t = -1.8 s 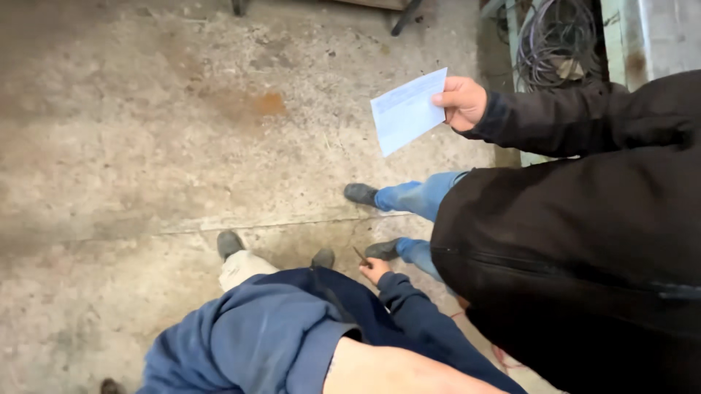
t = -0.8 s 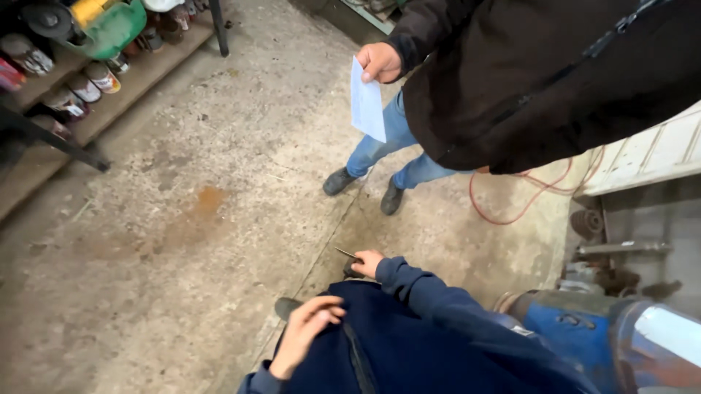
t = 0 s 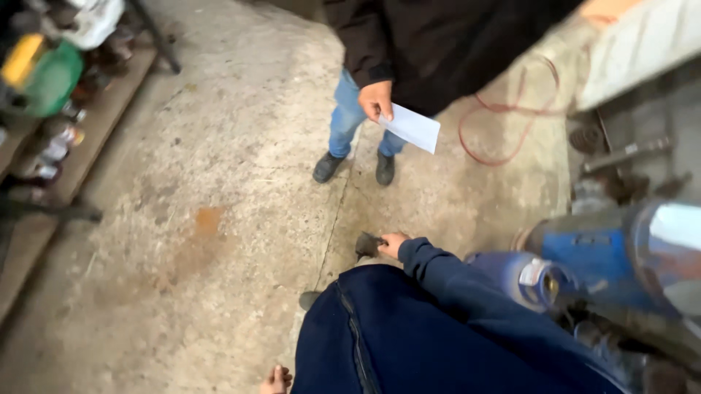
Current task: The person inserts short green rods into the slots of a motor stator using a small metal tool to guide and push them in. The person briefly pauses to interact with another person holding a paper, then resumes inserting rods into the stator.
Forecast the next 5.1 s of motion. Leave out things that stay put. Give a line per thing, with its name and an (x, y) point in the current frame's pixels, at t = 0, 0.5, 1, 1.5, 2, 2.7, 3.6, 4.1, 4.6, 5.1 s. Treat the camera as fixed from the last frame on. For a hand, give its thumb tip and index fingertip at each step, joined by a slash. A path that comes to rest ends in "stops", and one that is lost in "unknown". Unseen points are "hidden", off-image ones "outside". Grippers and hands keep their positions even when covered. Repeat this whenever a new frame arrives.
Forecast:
small thin metal blade tool: (375, 240) (359, 236) (353, 234) (145, 197) outside outside outside outside outside outside
left hand: (276, 351)/(287, 357) (256, 254)/(264, 257) unknown
right hand: (376, 248)/(379, 243) (361, 247)/(362, 240) (360, 242)/(357, 241) (161, 197)/(154, 197) outside outside outside outside outside outside

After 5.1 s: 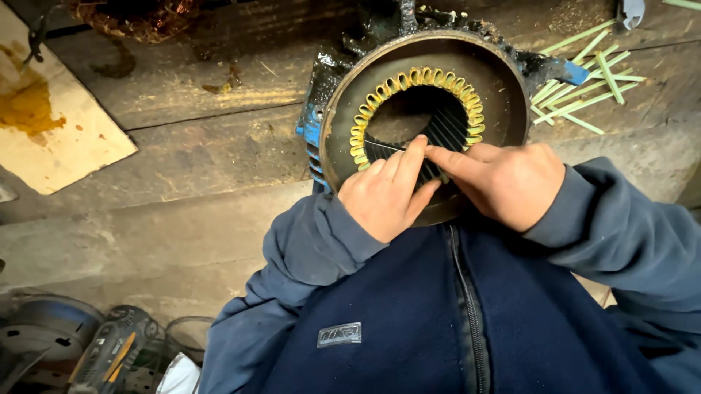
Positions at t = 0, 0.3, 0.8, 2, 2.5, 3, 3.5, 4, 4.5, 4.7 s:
small thin metal blade tool: (396, 148) (397, 148) (399, 148) (406, 161) (403, 151) (396, 142) (394, 143) (389, 139) (386, 141) (394, 144)
motor stator in blue finned housing: (422, 125) (418, 127) (414, 125) (425, 131) (423, 130) (417, 128) (413, 123) (382, 114) (363, 102) (358, 102)
left hand: (435, 186)/(420, 133) (433, 186)/(418, 133) (434, 184)/(421, 132) (434, 209)/(441, 190) (435, 208)/(443, 189) (440, 208)/(446, 190) (442, 213)/(442, 201) (444, 219)/(438, 214) (441, 211)/(434, 207) (438, 206)/(432, 202)
right hand: (458, 181)/(429, 148) (454, 180)/(428, 149) (449, 177)/(422, 144) (466, 189)/(429, 154) (457, 182)/(428, 148) (445, 173)/(415, 136) (436, 169)/(419, 135) (430, 162)/(415, 129) (421, 163)/(411, 137) (428, 172)/(418, 138)

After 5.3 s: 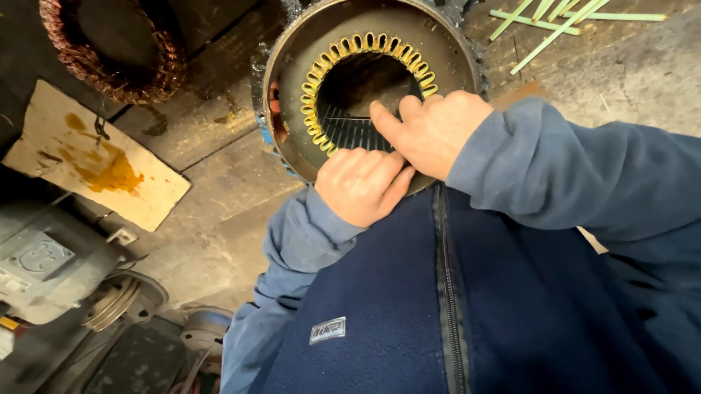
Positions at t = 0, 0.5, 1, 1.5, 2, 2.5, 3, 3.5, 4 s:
left hand: (409, 169)/(399, 166) (408, 173)/(394, 171) (407, 177)/(388, 183) (411, 177)/(396, 180) (413, 179)/(400, 176) stops
right hand: (407, 140)/(379, 105) (406, 142)/(378, 108) (404, 142)/(376, 106) (399, 139)/(372, 106) (393, 124)/(374, 97) (394, 132)/(366, 104) (408, 143)/(377, 109) (393, 133)/(368, 101) (416, 146)/(385, 111)

